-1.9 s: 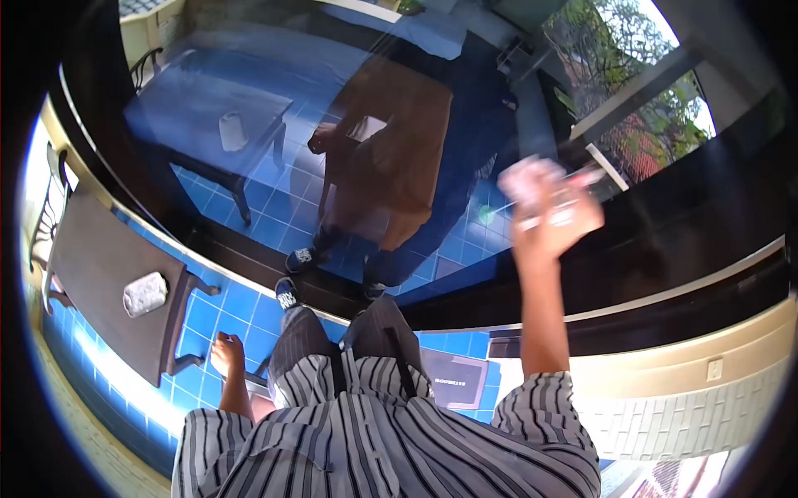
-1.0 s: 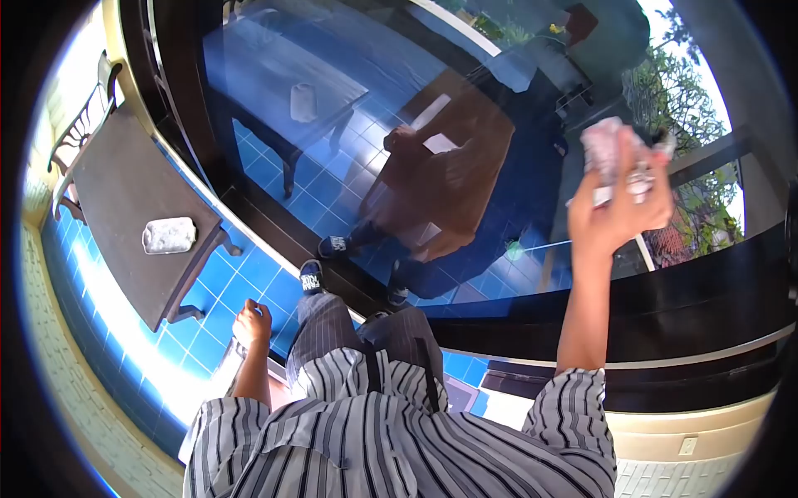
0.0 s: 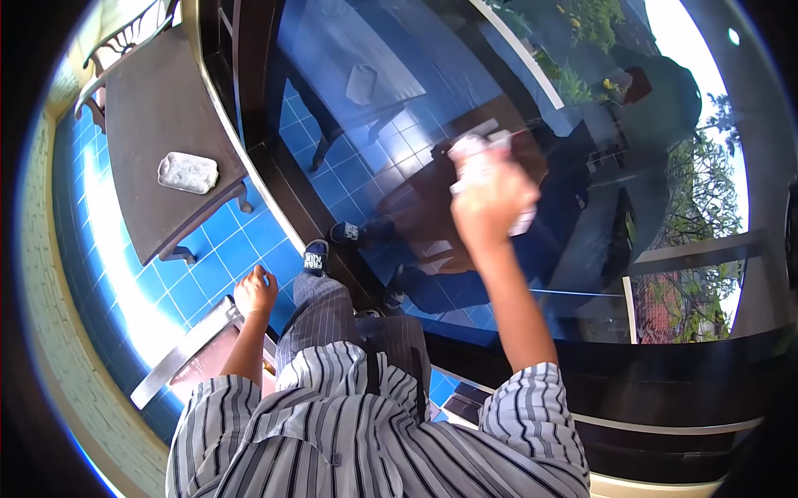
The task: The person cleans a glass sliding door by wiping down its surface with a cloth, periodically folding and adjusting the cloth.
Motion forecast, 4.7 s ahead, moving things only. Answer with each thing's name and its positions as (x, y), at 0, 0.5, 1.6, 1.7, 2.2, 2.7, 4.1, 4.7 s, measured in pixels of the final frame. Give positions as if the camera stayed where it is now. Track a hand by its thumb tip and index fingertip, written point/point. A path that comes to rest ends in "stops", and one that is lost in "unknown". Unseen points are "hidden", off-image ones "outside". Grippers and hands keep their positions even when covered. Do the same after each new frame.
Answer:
pink and white patterned cloth: (484, 162) (435, 273) (545, 192) (492, 211) (688, 173) (638, 162) hidden hidden
left hand: (265, 273)/(262, 277) (269, 273)/(266, 277) (547, 217)/(551, 188) (490, 229)/(495, 202) (671, 207)/(695, 175) (633, 187)/(643, 160) unknown
right hand: (468, 174)/(480, 150) (433, 280)/(437, 262) (584, 404)/(606, 425) (585, 405)/(597, 424) (577, 406)/(588, 422) (575, 406)/(586, 423) (608, 420)/(621, 436) (699, 427)/(702, 439)

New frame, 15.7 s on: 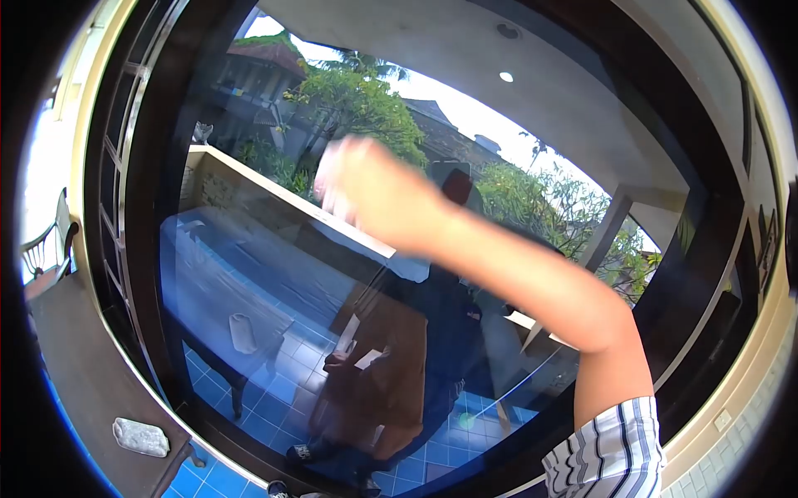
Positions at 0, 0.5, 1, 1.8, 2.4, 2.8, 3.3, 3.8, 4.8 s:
pink and white patterned cloth: (332, 178) (303, 246) (286, 297) outside (387, 472) (283, 403) (310, 361) (232, 322) (314, 368)

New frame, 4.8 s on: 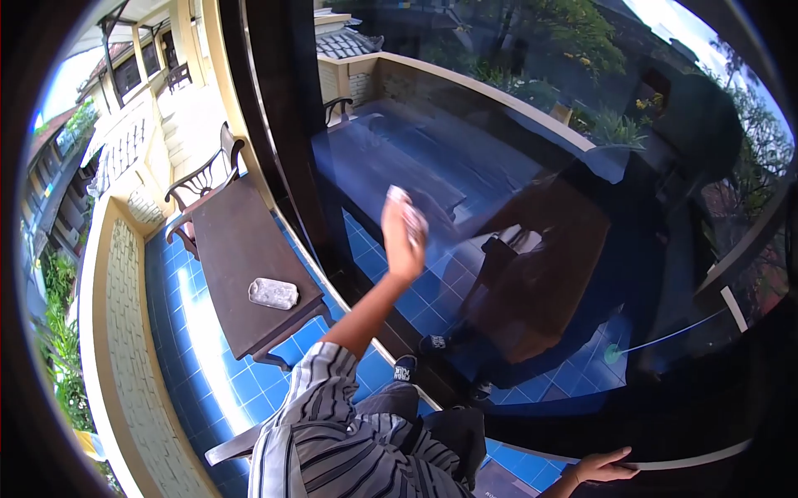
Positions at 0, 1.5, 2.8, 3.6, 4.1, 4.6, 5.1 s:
pink and white patterned cloth: (407, 214) (544, 182) (577, 192) (535, 254) outside (570, 133) outside
left hand: (417, 221)/(400, 197) (582, 217)/(582, 170) (598, 220)/(616, 185) (546, 275)/(564, 247) outside (586, 163)/(599, 117) unknown

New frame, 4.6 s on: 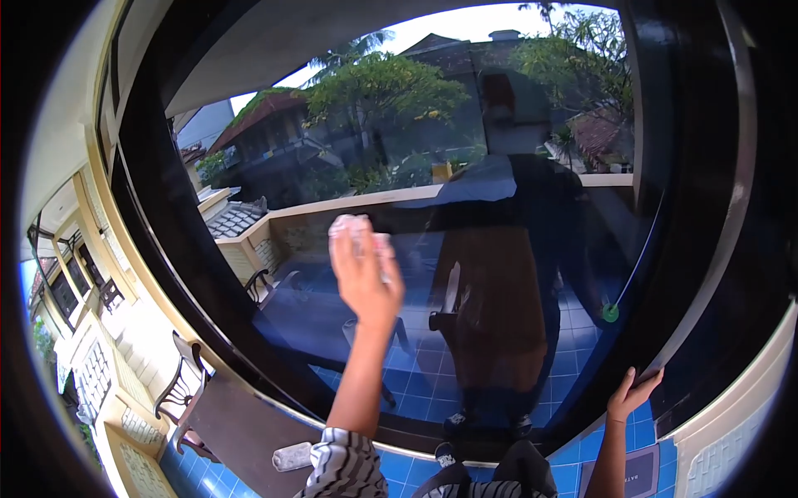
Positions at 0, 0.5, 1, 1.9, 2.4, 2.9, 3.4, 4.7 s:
pink and white patterned cloth: (357, 242) (330, 117) (439, 331) (469, 411) (466, 428) (484, 444) (484, 454) (502, 436)
left hand: (381, 248)/(364, 221) (364, 105)/(340, 75) (452, 348)/(457, 328) (446, 401)/(454, 390) (448, 409)/(442, 404) (476, 450)/(478, 440) (479, 447)/(483, 446) (497, 446)/(499, 449)
right hand: (635, 370)/(661, 364) (634, 369)/(660, 363) (631, 374)/(660, 366) (495, 432)/(496, 423) (488, 432)/(488, 434) (492, 440)/(485, 450) (492, 453)/(490, 454) (510, 435)/(505, 443)

